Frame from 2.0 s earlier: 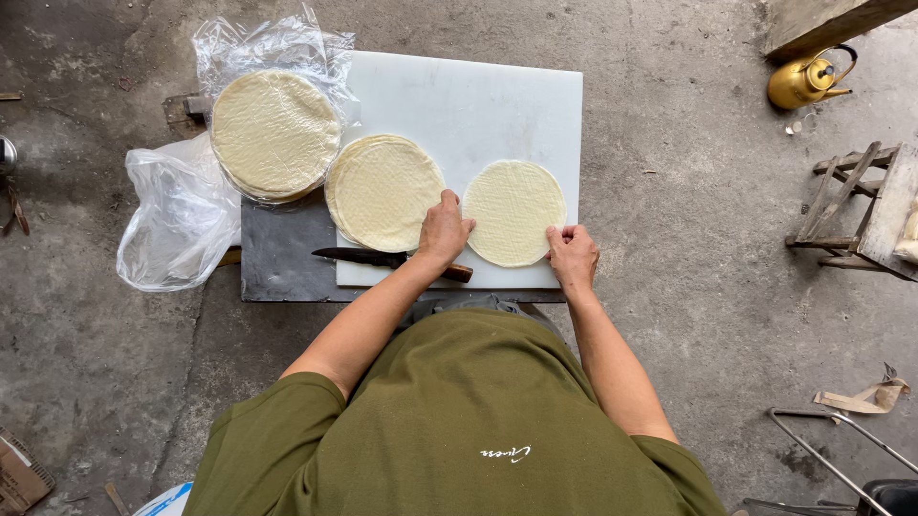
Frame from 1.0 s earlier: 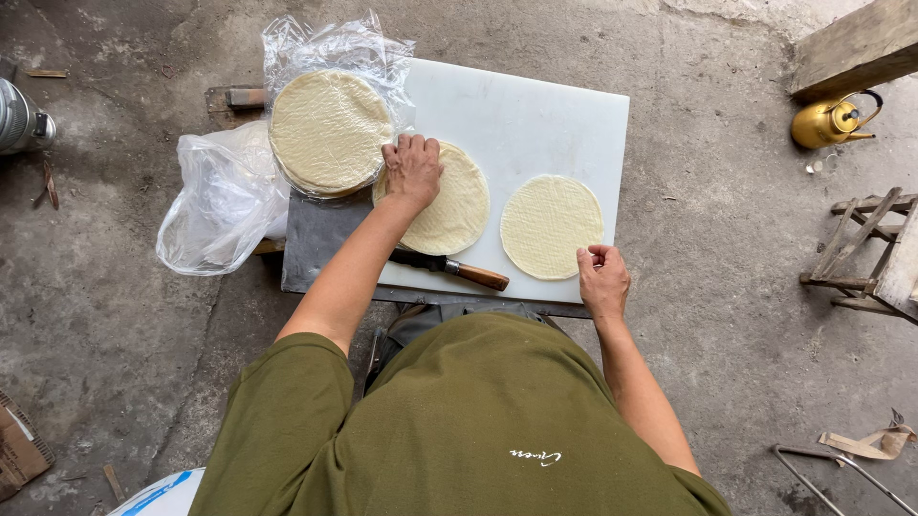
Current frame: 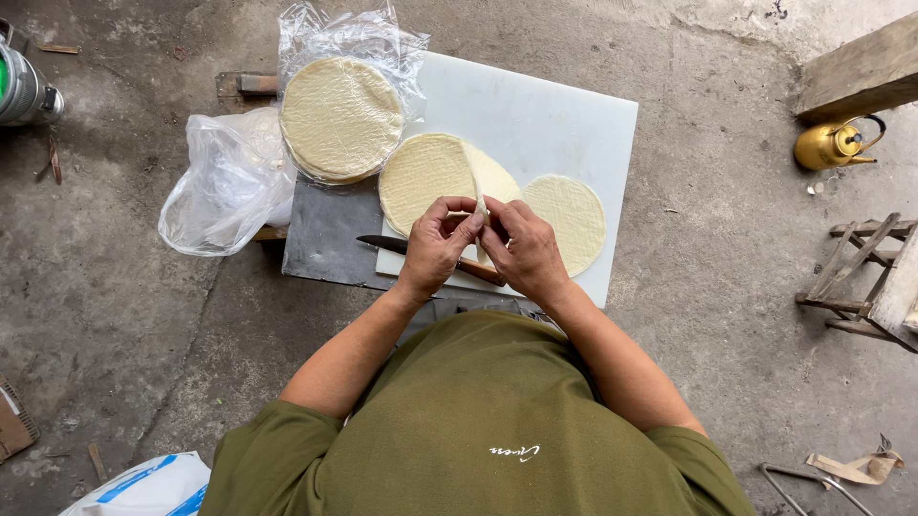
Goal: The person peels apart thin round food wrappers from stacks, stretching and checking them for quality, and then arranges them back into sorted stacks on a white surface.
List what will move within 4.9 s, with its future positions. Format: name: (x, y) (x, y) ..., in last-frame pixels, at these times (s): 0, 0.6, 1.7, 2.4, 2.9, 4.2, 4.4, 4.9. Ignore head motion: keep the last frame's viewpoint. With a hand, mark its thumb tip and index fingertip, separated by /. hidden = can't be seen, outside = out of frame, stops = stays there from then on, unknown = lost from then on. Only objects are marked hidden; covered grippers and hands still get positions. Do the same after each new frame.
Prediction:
thin round pale wrapper: (488, 186) (478, 239) (492, 251) (487, 255) (487, 253) (484, 235) (478, 234) (493, 255)
thin round pale wrapper: (480, 189) (472, 234) (487, 246) (482, 251) (482, 249) (476, 232) (467, 230) (485, 255)
left hand: (476, 218)/(478, 210) (471, 231)/(478, 231) (490, 238)/(497, 241) (491, 241)/(497, 246) (496, 248)/(498, 249) (478, 231)/(473, 229) (457, 222)/(454, 215) (484, 243)/(467, 216)
right hand: (483, 227)/(484, 198) (483, 237)/(486, 225) (501, 245)/(499, 241) (497, 256)/(497, 249) (504, 245)/(495, 247) (494, 235)/(488, 232) stops

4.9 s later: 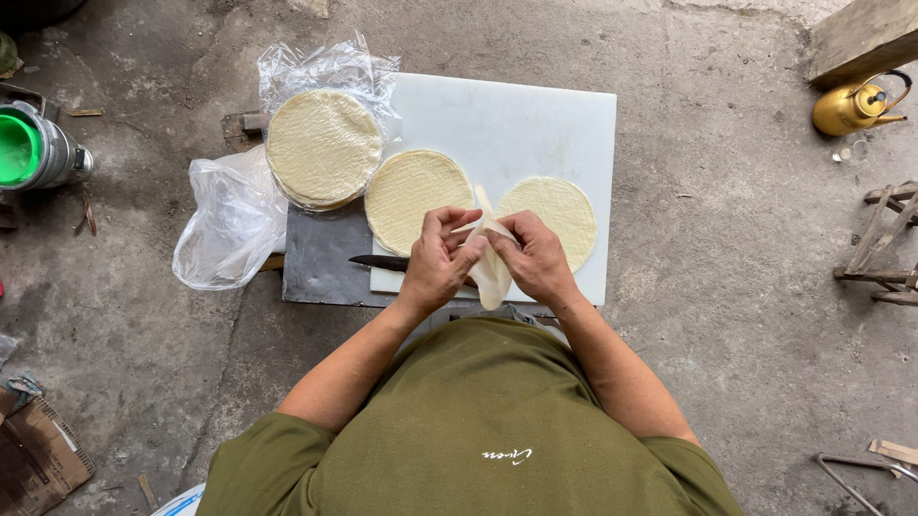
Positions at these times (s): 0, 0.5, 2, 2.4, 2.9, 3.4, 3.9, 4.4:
thin round pale wrapper: (492, 255) (474, 273) (386, 292) (335, 364) (393, 319) (481, 268) (572, 278) (546, 208)
thin round pale wrapper: (485, 255) (467, 253) (486, 228) (474, 241) (465, 229) (447, 211) (364, 235) (356, 228)
left hand: (480, 243)/(464, 218) (473, 225)/(472, 210) (475, 218)/(465, 204) (467, 200)/(473, 206) (428, 186)/(444, 195) (383, 179)/(397, 184) (339, 192)/(354, 186) (329, 198)/(342, 204)
right hand: (492, 236)/(494, 231) (481, 246)/(493, 215) (501, 202)/(496, 199) (506, 189)/(501, 198) (544, 178)/(531, 183) (612, 168)/(599, 175) (644, 177)/(641, 182) (610, 176)/(608, 179)

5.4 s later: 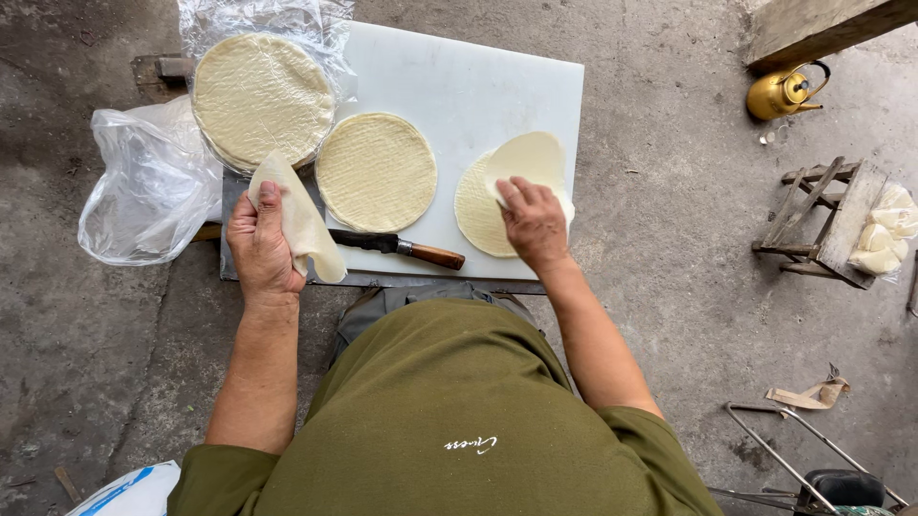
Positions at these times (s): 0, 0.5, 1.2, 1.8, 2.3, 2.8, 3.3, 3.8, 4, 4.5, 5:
thin round pale wrapper: (528, 172) (507, 196) (470, 246) (470, 246) (470, 246) (470, 246) (470, 246) (470, 246) hidden hidden hidden
thin round pale wrapper: (298, 218) (304, 224) (290, 247) (348, 215) (450, 246) (483, 239) (506, 223) (527, 206) (509, 218) (510, 218) (498, 211)
left hand: (264, 186)/(280, 193) (277, 188)/(292, 194) (291, 198)/(307, 199) (394, 190)/(405, 181) (415, 171)/(410, 150) (455, 191)/(466, 190) (466, 210)/(463, 202) (471, 207)/(472, 205) (457, 220)/(463, 218) stops
right hand: (497, 201)/(498, 180) (482, 225)/(479, 210) (480, 228)/(486, 192) (456, 249)/(445, 186) (494, 227)/(475, 202) (535, 199)/(520, 193) (536, 220)/(529, 220) (554, 235)/(549, 227) (535, 241)/(528, 231) (542, 239)/(532, 227) (548, 218)/(550, 192)

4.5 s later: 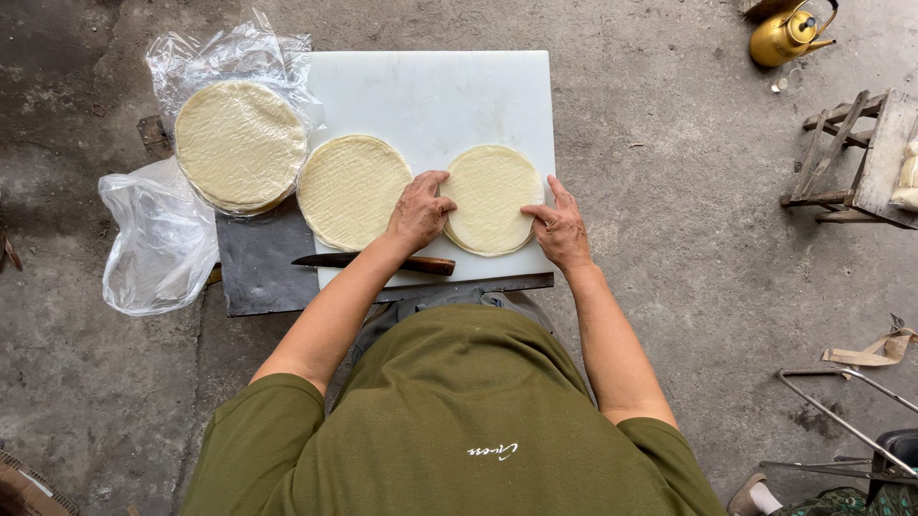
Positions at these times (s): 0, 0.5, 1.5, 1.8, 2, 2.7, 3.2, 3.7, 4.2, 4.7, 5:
thin round pale wrapper: (492, 199) (457, 207) stops
small stack of round wrappers: (354, 192) (354, 192) (354, 192) (354, 192) (354, 192) (391, 163) (402, 203) (344, 160) (341, 169) (343, 166) (361, 170)
left hand: (450, 211)/(453, 209) (451, 210)/(457, 207) (374, 183)/(359, 165) (375, 179)/(352, 159) (375, 175)/(336, 149) (379, 148)/(375, 135) (344, 188)/(376, 162) (315, 172)/(341, 145) (313, 181)/(356, 156) (311, 189)/(349, 156) (340, 201)/(372, 176)
right hand: (535, 219)/(523, 208) (535, 196)/(533, 170) (488, 207)/(495, 170) (483, 205)/(488, 167) (481, 208)/(486, 171) (459, 150)/(474, 112) (432, 149)/(419, 124) (349, 217)/(333, 160) (347, 234)/(327, 170) (348, 228)/(338, 183) (353, 236)/(354, 199)

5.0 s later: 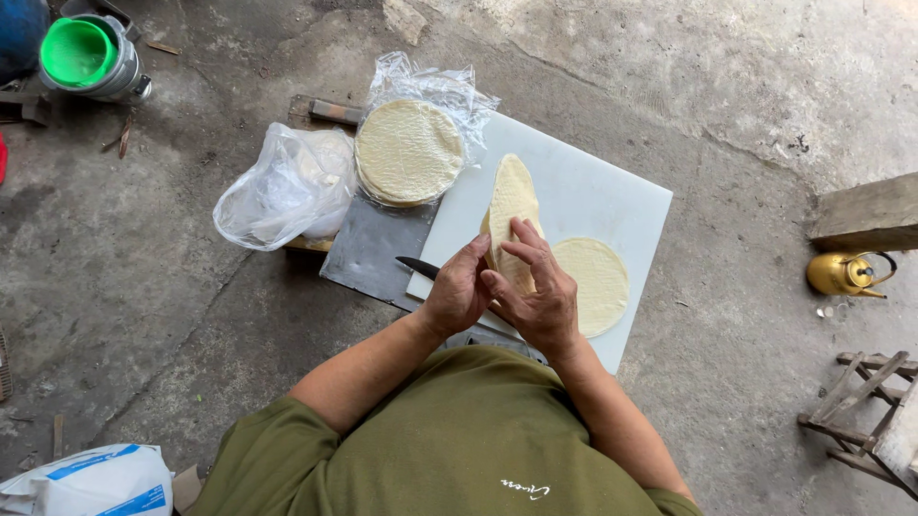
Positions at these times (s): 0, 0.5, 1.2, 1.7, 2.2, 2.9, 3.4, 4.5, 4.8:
small stack of round wrappers: (512, 222) (511, 225) (523, 231) (515, 234) (505, 265) (499, 268) (509, 248) (490, 221) (490, 221)
thin round pale wrapper: hidden hidden hidden (520, 237) (536, 262) (593, 268) (618, 263) (524, 257) (530, 262)
left hand: (477, 238)/(510, 230) (491, 246)/(522, 239) (506, 253)/(534, 249) (509, 265)/(521, 245) (503, 243)/(515, 234) (485, 233)/(493, 232) (498, 208)/(500, 204) (494, 214)/(540, 226) (522, 246)/(542, 236)
right hand: (486, 274)/(505, 244) (507, 263)/(505, 259) (510, 263)/(510, 265) (522, 260)/(516, 266) (549, 254)/(548, 249) (647, 243)/(647, 247) (679, 249)/(678, 253) (534, 279)/(533, 274) (531, 270)/(517, 268)

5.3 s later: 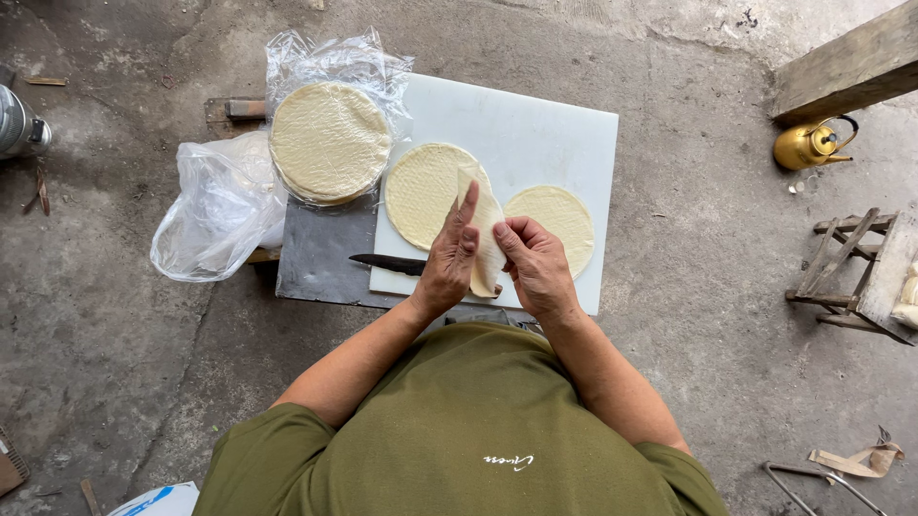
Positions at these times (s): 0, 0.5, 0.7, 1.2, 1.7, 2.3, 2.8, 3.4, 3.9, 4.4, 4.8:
thin round pale wrapper: (483, 236) (483, 247) (484, 248) (480, 253) (478, 256) (479, 259) (474, 268) (490, 236) (494, 232) (482, 238) (473, 254)
left hand: (472, 230)/(472, 183) (474, 230)/(497, 194) (473, 232)/(500, 197) (475, 238)/(504, 204) (475, 240)/(503, 208) (482, 242)/(504, 211) (483, 247)/(501, 213) (489, 255)/(491, 222) (487, 250)/(493, 221) (480, 227)/(486, 225) (469, 224)/(470, 230)
right hand: (505, 227)/(496, 228) (502, 234)/(484, 232) (500, 236)/(482, 235) (501, 236)/(485, 241) (499, 237)/(486, 241) (504, 236)/(489, 239) (495, 238)/(485, 239) (498, 234)/(488, 237) (497, 234)/(488, 235) (486, 227)/(490, 222) (474, 235)/(480, 231)

